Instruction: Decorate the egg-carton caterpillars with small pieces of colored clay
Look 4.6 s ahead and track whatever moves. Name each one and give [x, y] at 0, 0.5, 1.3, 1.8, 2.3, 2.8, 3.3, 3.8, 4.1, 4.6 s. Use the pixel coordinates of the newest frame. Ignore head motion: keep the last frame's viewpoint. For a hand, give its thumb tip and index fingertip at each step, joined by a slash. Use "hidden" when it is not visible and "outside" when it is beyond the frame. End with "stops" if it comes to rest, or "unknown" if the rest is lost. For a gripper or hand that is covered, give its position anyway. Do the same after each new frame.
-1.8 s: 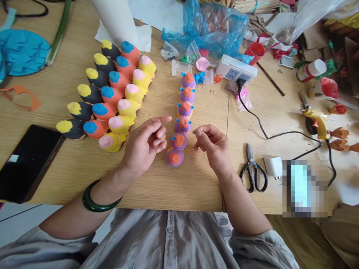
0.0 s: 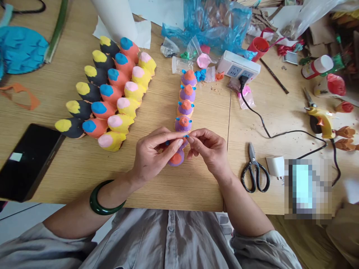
right hand: [187, 136]/[188, 140] [182, 142]/[184, 140] [185, 140]/[184, 143] [187, 138]/[185, 138] [187, 137]/[184, 136] [189, 134]/[189, 140] [187, 138]/[185, 132] [187, 140]/[187, 139] [188, 138]/[186, 131] [186, 140]/[185, 134]

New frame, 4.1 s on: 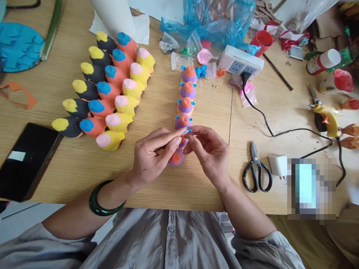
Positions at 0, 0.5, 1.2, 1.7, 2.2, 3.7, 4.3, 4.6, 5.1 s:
small blue clay piece: [189, 130] [190, 132] [193, 131] [182, 137] [183, 137] [189, 139] stops
left hand: [180, 139]/[192, 130] [182, 141]/[194, 128] [180, 138]/[191, 130] [178, 137]/[186, 134] [180, 136]/[187, 132] [169, 123]/[174, 125] [178, 143]/[181, 131] stops
right hand: [188, 137]/[186, 130] [186, 139]/[185, 132] [195, 131]/[192, 133] [184, 139]/[179, 137] [184, 139]/[182, 134] [186, 138]/[190, 140] [182, 137]/[187, 140] [179, 137]/[187, 140] [186, 132]/[188, 137]

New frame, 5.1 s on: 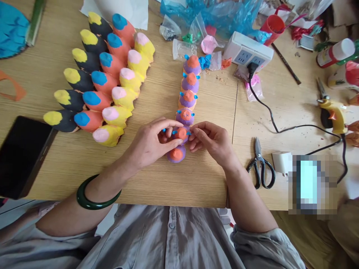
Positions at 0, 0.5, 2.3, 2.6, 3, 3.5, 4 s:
small blue clay piece: [164, 130] [164, 130] hidden hidden hidden hidden [163, 169]
right hand: [189, 128]/[190, 132] [186, 130]/[191, 135] [152, 179]/[145, 149] [142, 153]/[143, 114] [149, 139]/[152, 117] [156, 157]/[144, 148] [160, 174]/[153, 171]

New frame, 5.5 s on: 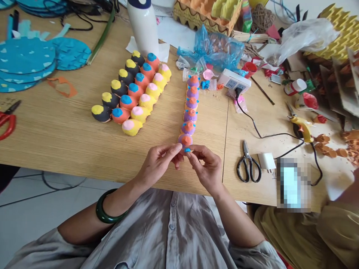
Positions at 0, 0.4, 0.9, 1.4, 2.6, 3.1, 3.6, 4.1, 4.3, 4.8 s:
small blue clay piece: [187, 150] [186, 160] [188, 159] [186, 159] [185, 156] [185, 155] hidden hidden hidden hidden
left hand: [185, 146]/[183, 160] [186, 156]/[181, 169] [187, 159]/[188, 159] [187, 161]/[190, 157] [186, 158]/[188, 154] [187, 158]/[188, 151] [188, 157]/[188, 149] [182, 150]/[185, 150] [188, 154]/[190, 157] [190, 155]/[187, 165]
right hand: [186, 154]/[183, 150] [184, 164]/[181, 159] [190, 154]/[187, 166] [188, 158]/[186, 162] [186, 161]/[187, 158] [187, 161]/[187, 155] [187, 161]/[184, 161] [191, 156]/[190, 154] [190, 157]/[189, 156] [189, 159]/[186, 151]

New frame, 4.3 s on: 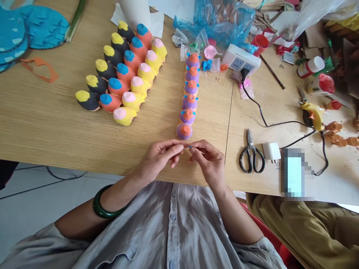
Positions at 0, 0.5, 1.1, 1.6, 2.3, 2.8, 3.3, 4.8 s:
small blue clay piece: [190, 147] [188, 148] [188, 146] [188, 147] [190, 145] [189, 146] [188, 145] [194, 128]
left hand: [187, 145]/[190, 147] [189, 146]/[186, 156] [185, 146]/[189, 147] [187, 147]/[188, 153] [185, 145]/[190, 147] [188, 146]/[189, 147] [188, 146]/[189, 147] [181, 128]/[181, 125]
right hand: [189, 148]/[188, 147] [188, 150]/[185, 142] [189, 147]/[191, 148] [188, 146]/[190, 148] [189, 145]/[191, 146] [189, 145]/[191, 146] [189, 145]/[189, 144] [193, 124]/[195, 130]

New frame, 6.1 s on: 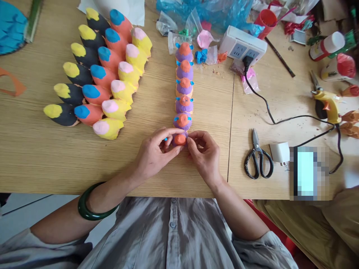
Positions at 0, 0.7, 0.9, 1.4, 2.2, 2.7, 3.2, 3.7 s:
small blue clay piece: [165, 139] [165, 137] [163, 135] [181, 156] [182, 168] stops
left hand: [179, 145]/[183, 134] [182, 144]/[184, 131] [175, 141]/[180, 124] [182, 155]/[184, 136] [183, 167]/[187, 149] [184, 167]/[185, 166] [186, 172]/[187, 171] [183, 162]/[180, 175]
right hand: [185, 137]/[188, 139] [193, 138]/[191, 138] [197, 137]/[194, 137] [186, 160]/[179, 155] [184, 170]/[177, 167] [182, 168]/[181, 167] [184, 168]/[180, 169] [184, 168]/[180, 170]

